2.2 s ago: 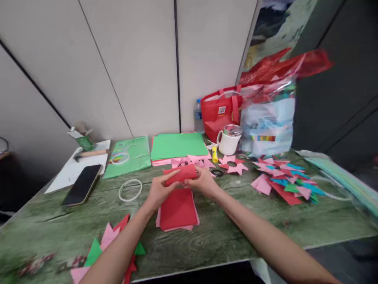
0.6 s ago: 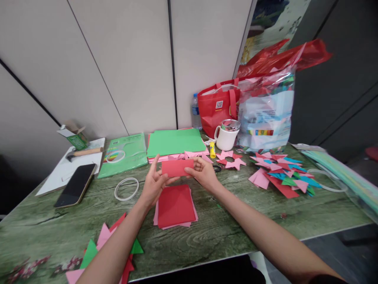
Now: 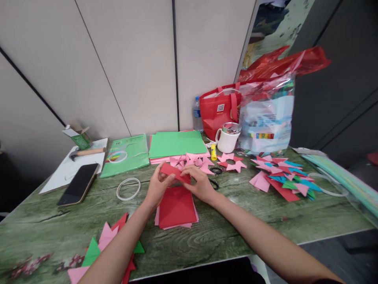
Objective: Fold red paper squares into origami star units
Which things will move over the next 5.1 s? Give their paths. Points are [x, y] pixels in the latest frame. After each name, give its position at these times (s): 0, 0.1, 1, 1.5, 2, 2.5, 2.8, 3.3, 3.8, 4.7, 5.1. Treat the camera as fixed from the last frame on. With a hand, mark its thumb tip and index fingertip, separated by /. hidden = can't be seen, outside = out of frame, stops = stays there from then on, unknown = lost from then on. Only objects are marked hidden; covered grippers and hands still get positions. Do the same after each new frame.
red paper square: [175, 173] [175, 173] [174, 175] [176, 174] [182, 174] [181, 177] stops
left hand: [175, 174]/[167, 161] [175, 175]/[167, 160] [170, 175]/[168, 169] [175, 177]/[175, 171] [181, 184]/[179, 169] [179, 182]/[179, 174] [179, 181]/[178, 172] [178, 180]/[177, 173] stops
right hand: [182, 182]/[180, 176] [177, 190]/[176, 173] [182, 194]/[176, 170] [181, 188]/[179, 180] [182, 178]/[187, 161] [182, 179]/[184, 172] [182, 178]/[183, 175] stops

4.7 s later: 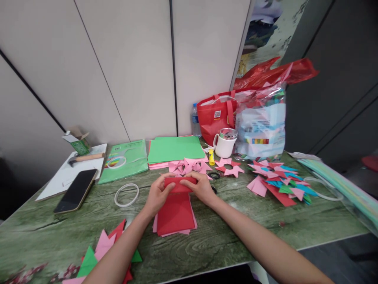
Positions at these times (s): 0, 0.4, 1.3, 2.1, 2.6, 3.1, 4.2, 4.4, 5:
left hand: [176, 183]/[175, 177] [176, 184]/[176, 178] [173, 182]/[173, 177] [177, 186]/[177, 178] [175, 183]/[176, 177] [179, 187]/[175, 174] [179, 185]/[181, 184] [179, 185]/[181, 184] [178, 185]/[175, 168]

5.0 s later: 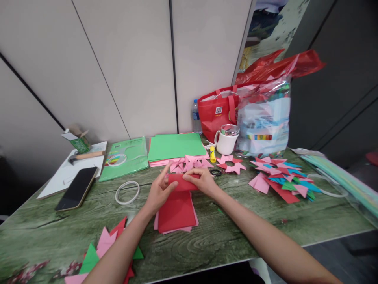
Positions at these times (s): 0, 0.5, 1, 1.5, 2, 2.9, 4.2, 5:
red paper square: [182, 182] [179, 178] [178, 178] [180, 179] [177, 177] stops
left hand: [179, 182]/[176, 166] [173, 181]/[178, 175] [173, 181]/[176, 176] [174, 181]/[177, 176] [175, 181]/[174, 174] [172, 179]/[171, 171] [170, 184]/[172, 170] [169, 175]/[158, 163]
right hand: [184, 176]/[184, 178] [178, 183]/[183, 164] [177, 181]/[183, 176] [179, 181]/[183, 178] [181, 181]/[181, 176] [183, 177]/[184, 177] [185, 180]/[185, 172] [185, 177]/[185, 171]

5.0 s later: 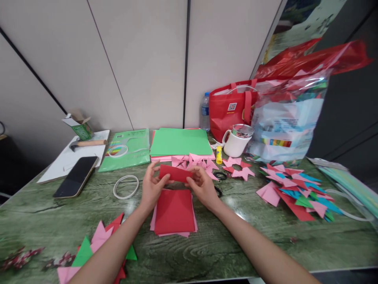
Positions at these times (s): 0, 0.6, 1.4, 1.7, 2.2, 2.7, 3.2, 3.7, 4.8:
left hand: [170, 175]/[159, 160] [171, 175]/[163, 161] [176, 181]/[165, 159] [170, 180]/[177, 172] [179, 188]/[184, 182] [182, 190]/[183, 190] [179, 183]/[157, 159] [176, 180]/[175, 174] [178, 181]/[176, 176]
right hand: [187, 179]/[188, 172] [185, 178]/[179, 172] [183, 182]/[180, 170] [193, 169]/[189, 170] [188, 175]/[187, 169] [185, 181]/[185, 173] [178, 191]/[179, 175] [181, 182]/[185, 173] [181, 184]/[187, 179]

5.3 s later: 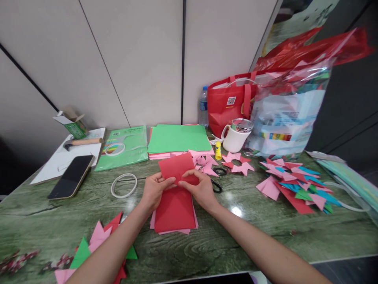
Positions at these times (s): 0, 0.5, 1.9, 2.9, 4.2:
left hand: [176, 179]/[174, 173] [176, 178]/[176, 173] [178, 179]/[176, 180] [174, 176]/[173, 177] [169, 171]/[161, 157]
right hand: [180, 181]/[183, 178] [179, 182]/[178, 179] [181, 180]/[198, 159] [183, 181]/[188, 163] [185, 177]/[181, 174]

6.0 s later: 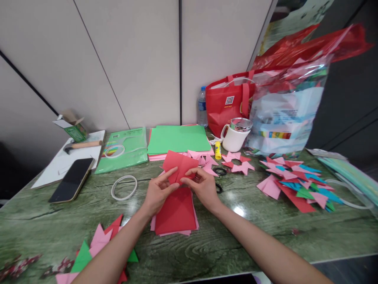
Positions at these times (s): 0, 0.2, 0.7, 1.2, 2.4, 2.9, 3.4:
left hand: [180, 183]/[176, 169] [181, 184]/[176, 168] [181, 185]/[179, 172] [181, 186]/[182, 178] [177, 184]/[177, 175] [178, 183]/[176, 170] [177, 183]/[177, 177]
right hand: [182, 179]/[187, 177] [182, 179]/[186, 177] [181, 179]/[185, 178] [181, 179]/[184, 180] [187, 177]/[185, 175] [189, 172]/[185, 172] [194, 171]/[188, 170]

